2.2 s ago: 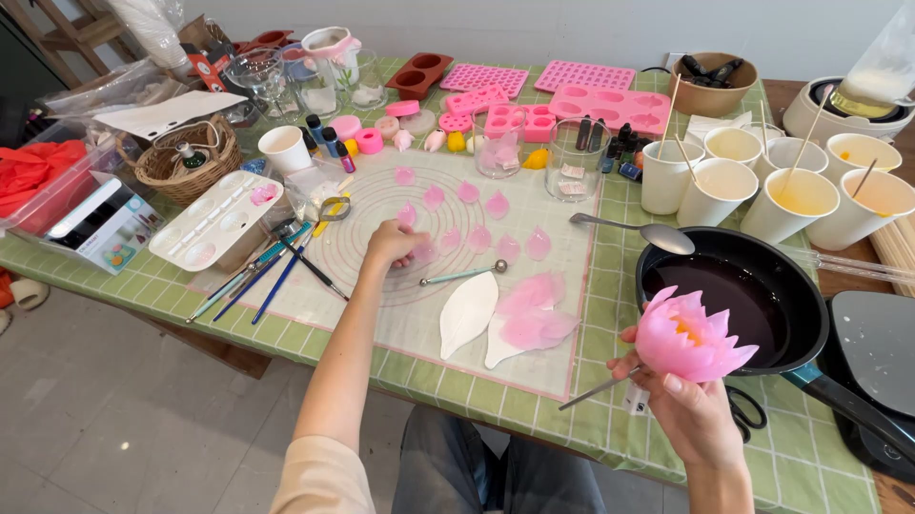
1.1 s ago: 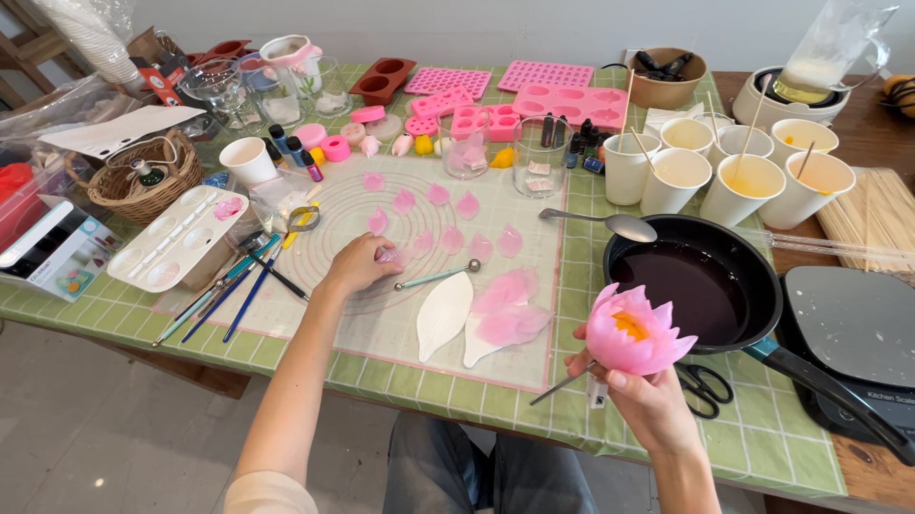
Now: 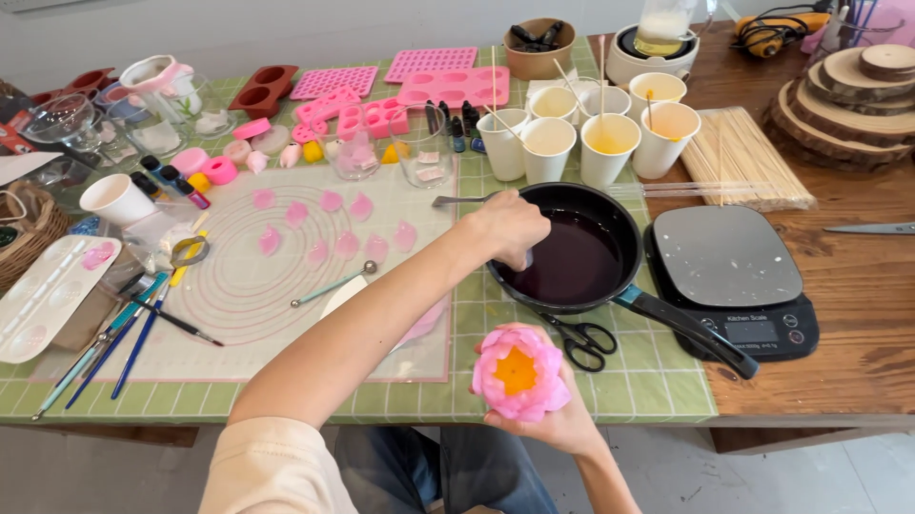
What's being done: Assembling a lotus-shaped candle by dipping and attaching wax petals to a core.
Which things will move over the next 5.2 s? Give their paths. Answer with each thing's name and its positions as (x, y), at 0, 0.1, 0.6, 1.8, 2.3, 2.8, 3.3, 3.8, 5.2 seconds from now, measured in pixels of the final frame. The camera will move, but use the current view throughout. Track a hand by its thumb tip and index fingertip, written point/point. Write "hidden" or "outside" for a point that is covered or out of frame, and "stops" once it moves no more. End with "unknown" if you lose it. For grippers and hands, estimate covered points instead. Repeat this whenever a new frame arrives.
pink wax lotus flower on a stem: (519, 373) (521, 375) (539, 346) (481, 330) (479, 346) (476, 341) (484, 317) (485, 306) (490, 287)
small pink wax petal: (525, 258) (526, 261) (521, 247) (423, 296) (418, 315) (418, 313) (448, 286) (455, 270) (465, 248)
left hand: (514, 261)/(515, 245) (515, 266)/(514, 250) (510, 259)/(513, 237) (401, 321)/(429, 288) (398, 342)/(435, 308) (400, 334)/(441, 307) (411, 295)/(434, 265) (431, 323)/(439, 283) (409, 328)/(401, 278)
right hand: (490, 420)/(502, 334) (491, 422)/(501, 335) (511, 395)/(530, 313) (482, 386)/(473, 283) (484, 404)/(461, 334) (476, 400)/(458, 327) (479, 378)/(467, 294) (473, 364)/(471, 289) (472, 339)/(477, 276)

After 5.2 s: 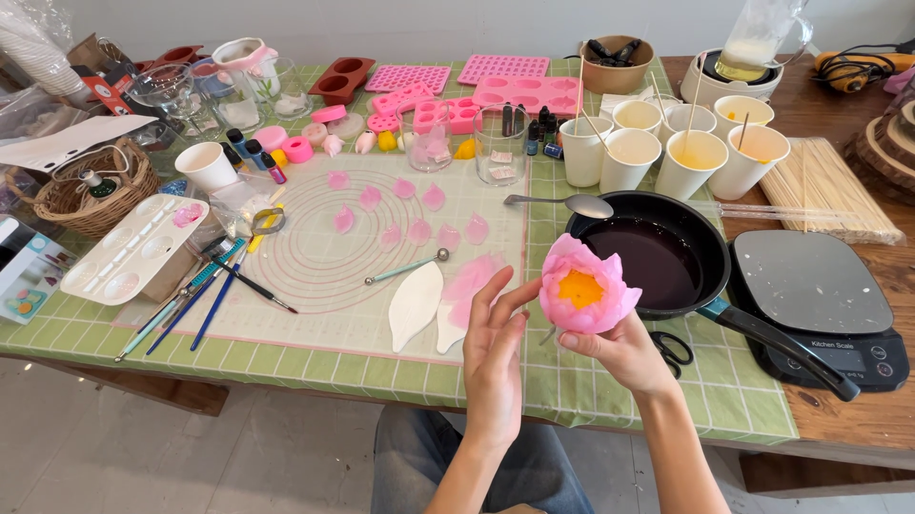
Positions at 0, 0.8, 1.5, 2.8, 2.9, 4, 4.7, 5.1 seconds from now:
pink wax lotus flower on a stem: (585, 290) (568, 306) (557, 283) (554, 278) (557, 280) (552, 290) (555, 288) (560, 289)
small pink wax petal: (563, 248) (546, 269) (537, 247) (533, 243) (534, 245) (528, 250) (529, 247) (535, 245)
left hand: (521, 318)/(510, 269) (506, 315)/(532, 294) (491, 292)/(520, 273) (541, 225)/(541, 212) (539, 222)/(541, 214) (531, 224)/(537, 225) (529, 220)/(537, 219) (525, 221)/(533, 217)
right hand: (563, 340)/(569, 279) (552, 358)/(548, 299) (540, 332)/(541, 280) (534, 320)/(540, 270) (535, 324)/(540, 266) (537, 339)/(534, 279) (539, 334)/(543, 266) (542, 339)/(541, 279)

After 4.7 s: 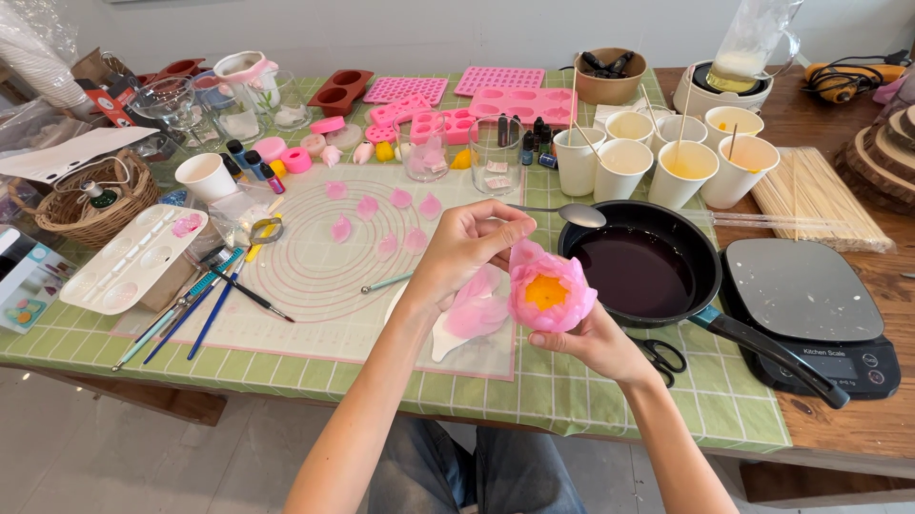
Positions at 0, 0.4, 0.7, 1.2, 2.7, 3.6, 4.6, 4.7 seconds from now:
pink wax lotus flower on a stem: (550, 293) (556, 294) (558, 289) (556, 290) (558, 283) (566, 285) (584, 300) (583, 308)
small pink wax petal: (525, 253) (530, 251) (537, 245) (542, 246) (551, 242) (556, 245) (581, 257) (581, 266)
left hand: (523, 226)/(532, 225) (520, 227)/(528, 223) (473, 252)/(504, 246) (473, 270)/(507, 258) (492, 285)/(526, 272) (555, 230)/(557, 223) (361, 242)/(353, 236) (379, 247)/(363, 233)
right hand: (535, 339)/(539, 271) (538, 344)/(537, 284) (540, 336)/(544, 280) (529, 333)/(542, 274) (530, 325)/(536, 286) (541, 328)/(548, 280) (563, 349)/(567, 303) (557, 357)/(558, 301)

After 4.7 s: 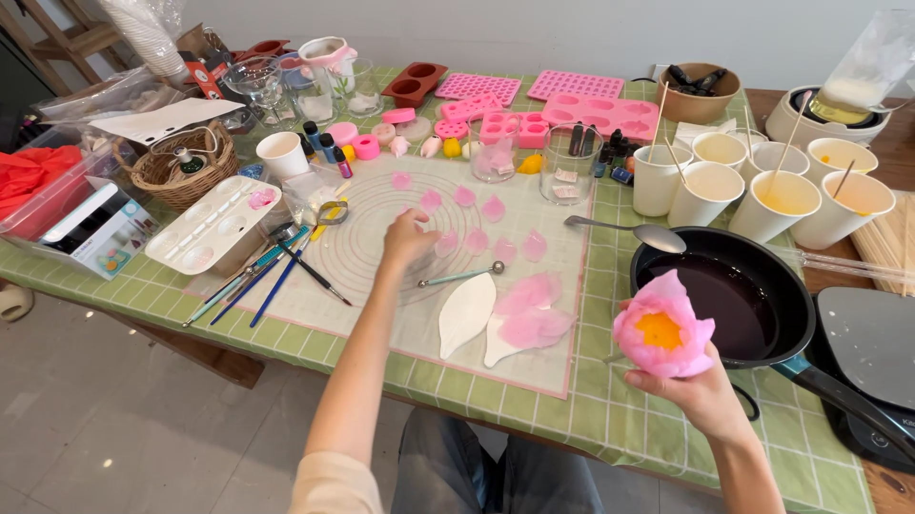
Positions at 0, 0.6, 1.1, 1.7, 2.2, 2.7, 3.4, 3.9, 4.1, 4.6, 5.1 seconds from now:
pink wax lotus flower on a stem: (662, 330) (672, 340) (667, 340) (697, 349) (826, 394) (877, 415) (802, 374) (748, 360) (738, 362) (735, 363) (746, 343)
small pink wax petal: (666, 286) (677, 295) (678, 295) (705, 301) (841, 342) (897, 363) (832, 330) (768, 312) (754, 313) (751, 314) (770, 298)
small pink wax petal: (448, 243) (448, 245) (450, 243) (459, 238) (689, 257) (708, 259) (740, 263) (781, 324) (780, 338) (795, 337) (805, 315)
left hand: (438, 236)/(424, 221) (435, 256)/(451, 235) (444, 265)/(453, 239) (456, 252)/(445, 234) (665, 272)/(665, 246) (663, 299)/(665, 286) (674, 280)/(683, 254) (696, 321)/(716, 296) (690, 335)/(701, 305) (687, 339)/(722, 316) (739, 293)/(743, 279)
right hand: (626, 377)/(634, 319) (631, 387)/(637, 323) (630, 388)/(638, 321) (654, 400)/(651, 333) (763, 442)/(773, 354) (807, 461)/(824, 371) (734, 407)/(761, 341) (698, 403)/(723, 321) (689, 409)/(708, 346) (689, 408)/(707, 342) (693, 387)/(715, 332)

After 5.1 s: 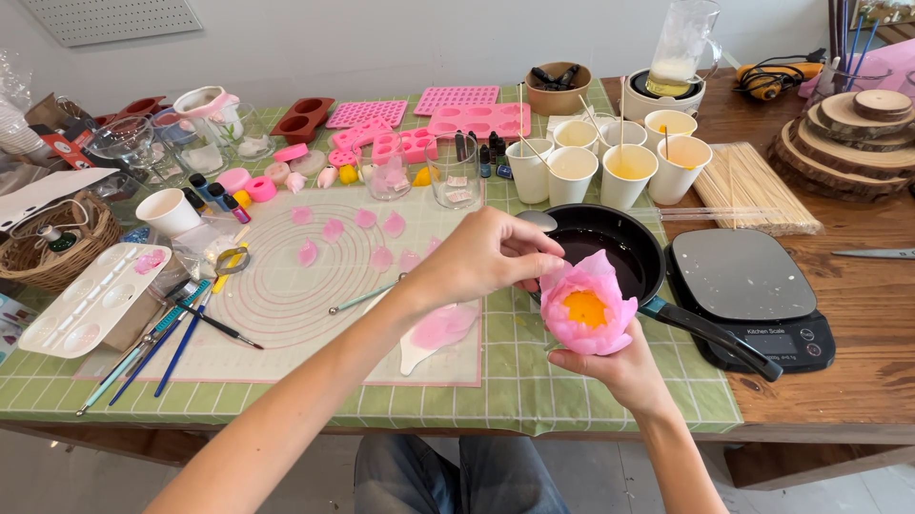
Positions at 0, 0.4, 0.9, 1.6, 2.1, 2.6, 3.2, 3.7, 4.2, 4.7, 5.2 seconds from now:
pink wax lotus flower on a stem: (588, 308) (582, 307) (576, 306) (586, 294) (559, 283) (555, 286) (546, 302) (541, 307) (543, 314) stops
small pink wax petal: (596, 266) (591, 263) (584, 264) (600, 255) (574, 246) (573, 253) (566, 267) (560, 271) (563, 279) stops
small pink wax petal: (555, 277) (550, 274) (544, 272) (561, 256) (537, 248) (539, 251) (531, 265) (526, 268) (525, 276) (524, 277) (519, 283)
left hand: (552, 267)/(561, 255) (550, 259)/(557, 259) (546, 261)/(551, 258) (503, 275)/(524, 258) (516, 299)/(526, 273) (570, 331)/(529, 274) (559, 354)/(514, 290) (556, 358)/(508, 295) (507, 266)/(510, 249) (522, 256)/(526, 269) (523, 242)/(532, 242)
right hand: (554, 358)/(564, 304) (551, 358)/(561, 316) (548, 358)/(556, 312) (547, 343)/(559, 288) (527, 326)/(533, 289) (524, 321)/(531, 285) (533, 345)/(533, 310) (528, 352)/(526, 314) (524, 366)/(524, 328) (521, 366)/(521, 306) (526, 375)/(518, 309)

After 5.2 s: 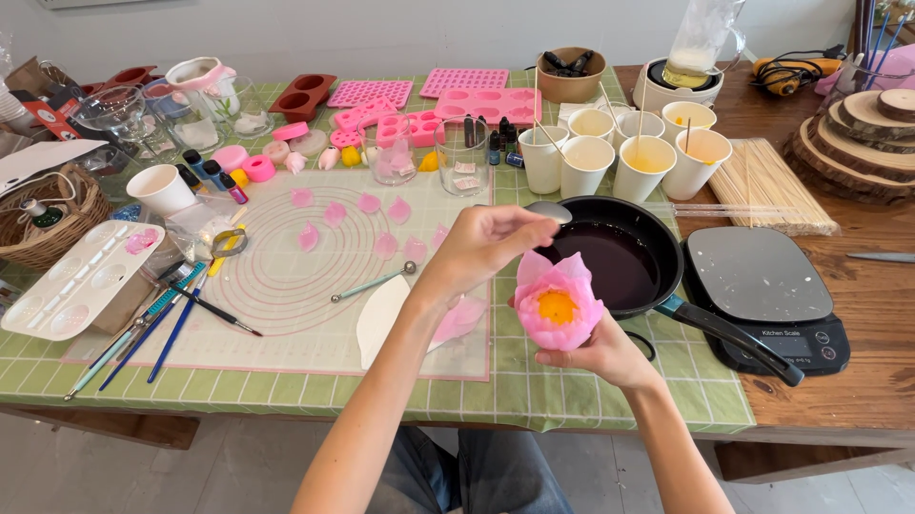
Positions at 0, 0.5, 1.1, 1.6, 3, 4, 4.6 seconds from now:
pink wax lotus flower on a stem: (558, 306) (556, 308) (570, 299) (564, 294) (588, 289) (574, 287) (575, 284)
small pink wax petal: (573, 267) (570, 271) (584, 256) (585, 255) (616, 261) stops
small pink wax petal: (533, 267) (528, 274) (545, 262) (546, 255) (580, 247) stops
left hand: (543, 225)/(550, 226) (589, 259)/(568, 268) (574, 226)/(579, 232) (530, 305)/(540, 268) (569, 330)/(562, 270) (536, 320)/(547, 268) (535, 313)/(547, 266)
right hand: (538, 360)/(531, 294) (546, 364)/(542, 316) (554, 360)/(548, 298) (544, 345)/(548, 291) (562, 337)/(567, 294) (535, 335)/(545, 266) (535, 333)/(547, 258)

